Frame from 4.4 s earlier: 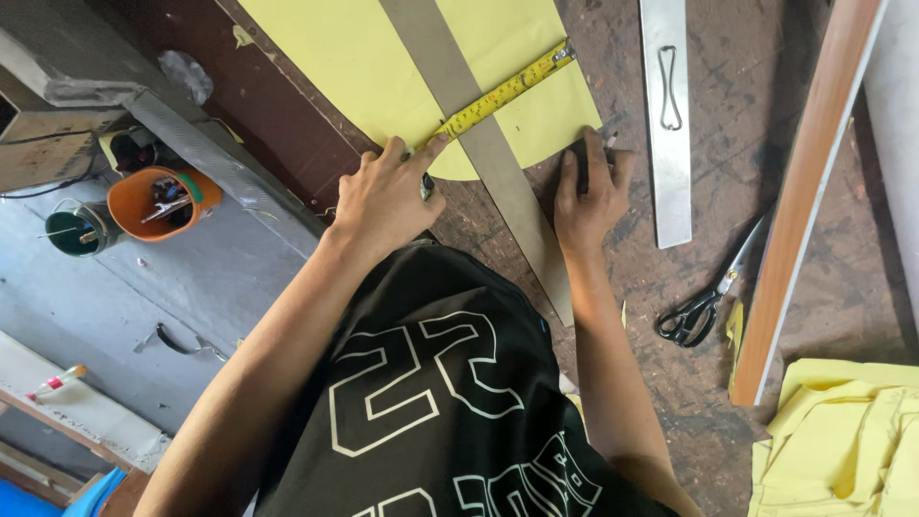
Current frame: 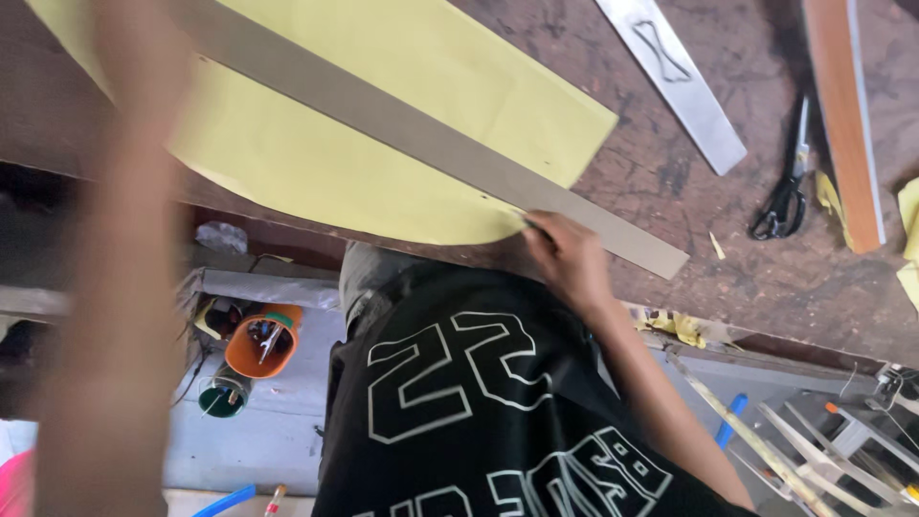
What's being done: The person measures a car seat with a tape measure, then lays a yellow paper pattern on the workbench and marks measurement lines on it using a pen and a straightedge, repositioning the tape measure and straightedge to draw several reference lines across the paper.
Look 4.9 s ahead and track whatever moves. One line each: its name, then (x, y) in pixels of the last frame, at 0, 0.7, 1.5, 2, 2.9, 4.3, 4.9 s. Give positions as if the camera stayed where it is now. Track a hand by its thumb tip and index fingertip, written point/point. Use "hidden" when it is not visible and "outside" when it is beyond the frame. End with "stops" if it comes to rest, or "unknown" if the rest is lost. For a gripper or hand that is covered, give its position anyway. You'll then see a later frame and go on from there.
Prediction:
yellow paper pattern: (345, 101) (345, 101) (345, 101) (348, 109) (352, 99) (364, 125) (633, 155)
long tan straightedge: (402, 126) (581, 242) (382, 169) (655, 7) (782, 90) stops
pen: (531, 224) (547, 236) (586, 181) (753, 61) hidden hidden (744, 7)
left hand: (296, 58)/(247, 21) (448, 163)/(420, 129) (312, 177)/(252, 173) (306, 163)/(252, 168) (303, 165)/(266, 160) (486, 255)/(469, 209) (381, 243)/(371, 247)
right hand: (530, 231)/(530, 215) (544, 237)/(538, 223) (564, 207)/(584, 178) (722, 63)/(736, 53) (563, 147)/(588, 105) (603, 130)/(605, 132) (715, 23)/outside

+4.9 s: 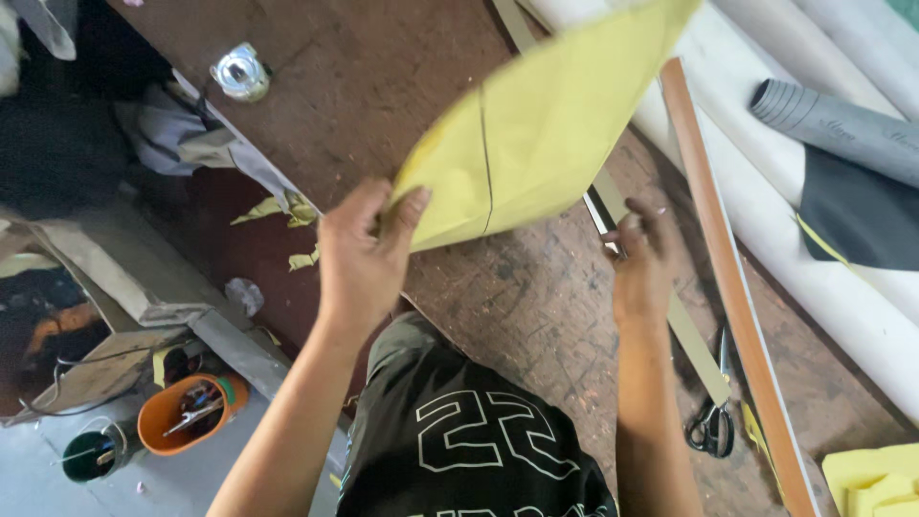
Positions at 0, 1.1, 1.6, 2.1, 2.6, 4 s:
yellow paper pattern: (538, 129) (490, 67) (537, 53) (492, 152) (446, 176) (427, 187)
pen: (649, 218) outside (824, 106) (608, 220) (492, 280) hidden
left hand: (420, 205)/(411, 214) outside outside (297, 146)/(305, 122) (471, 236)/(462, 190) (493, 275)/(493, 238)
right hand: (632, 218)/(630, 204) (658, 5)/(648, 29) (788, 127)/(782, 93) (530, 287)/(518, 276) (489, 303)/(475, 287) (529, 314)/(557, 276)

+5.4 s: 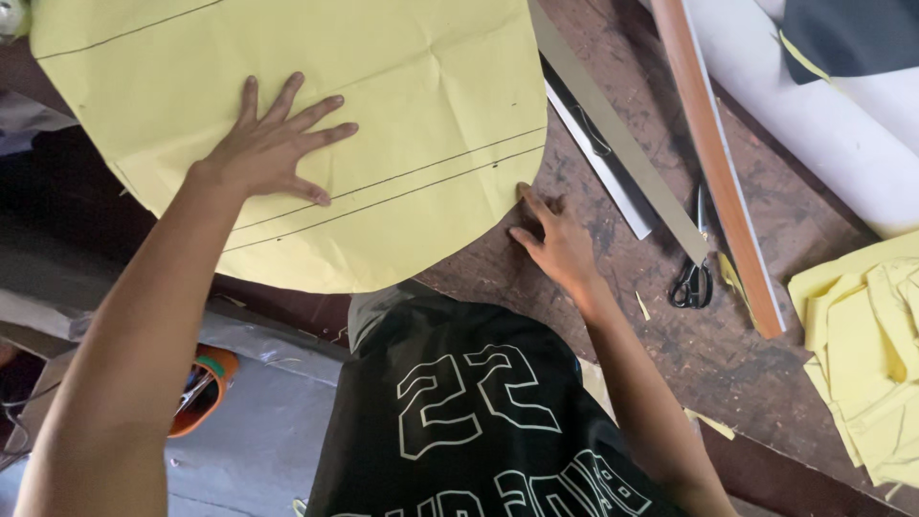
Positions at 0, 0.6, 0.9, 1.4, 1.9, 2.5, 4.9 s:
yellow paper pattern: (294, 115) (203, 120) (237, 107) (250, 100) (242, 92) (270, 94) hidden
left hand: (335, 209)/(356, 123) (376, 133)/(322, 80) (391, 46)/(309, 13) (365, 180)/(311, 123) (366, 181)/(309, 120) (382, 168)/(325, 108) (455, 478)/(442, 488)
right hand: (517, 228)/(528, 181) (526, 222)/(538, 188) (464, 244)/(467, 203) (465, 217)/(467, 183) (474, 205)/(486, 167) (478, 193)/(494, 153) unknown

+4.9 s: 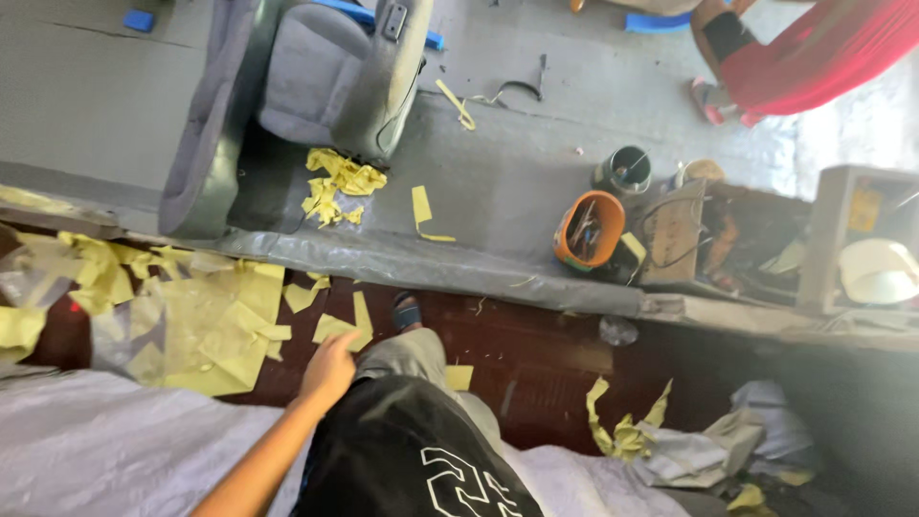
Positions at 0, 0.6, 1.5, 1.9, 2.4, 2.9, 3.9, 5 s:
tape measure: hidden (441, 277) (464, 149) (482, 142) (492, 133) (500, 127) (401, 160) (389, 148)
left hand: (355, 350)/(364, 331) (411, 262)/(417, 205) (437, 61)/(413, 59) (437, 35)/(415, 49) (408, 47)/(405, 64) (392, 54)/(399, 71) (358, 78)/(366, 92) (347, 70)/(358, 82)

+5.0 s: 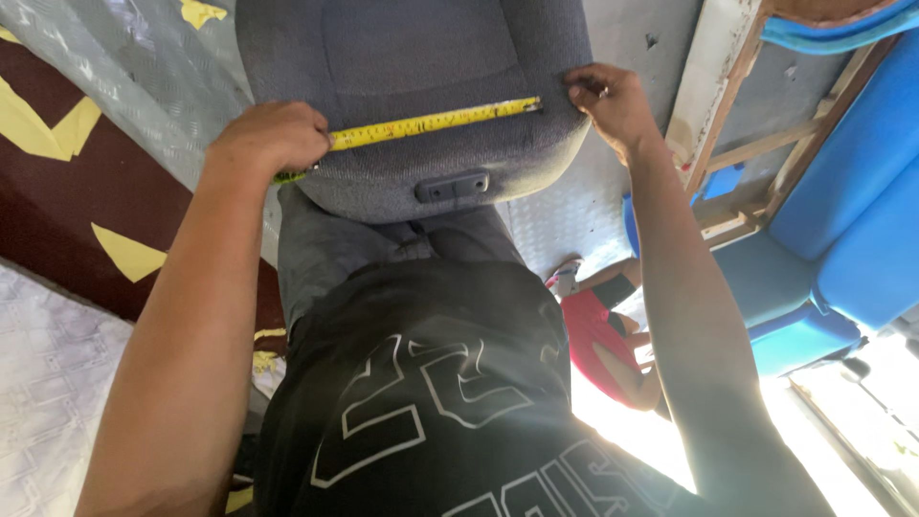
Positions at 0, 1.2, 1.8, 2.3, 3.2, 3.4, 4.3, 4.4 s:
tape measure: (302, 161) (281, 169) (279, 170) (282, 172) (286, 182) stops
left hand: (334, 138)/(339, 138) (307, 149)/(314, 147) (297, 151)/(312, 147) (298, 156)/(313, 145) (310, 165)/(316, 163) stops
right hand: (550, 78)/(545, 61) (509, 101)/(504, 87) (514, 100)/(509, 90) (514, 99)/(508, 87) (527, 108)/(524, 106) (524, 107)/(520, 103) (541, 81)/(535, 79) (537, 85)/(534, 83)

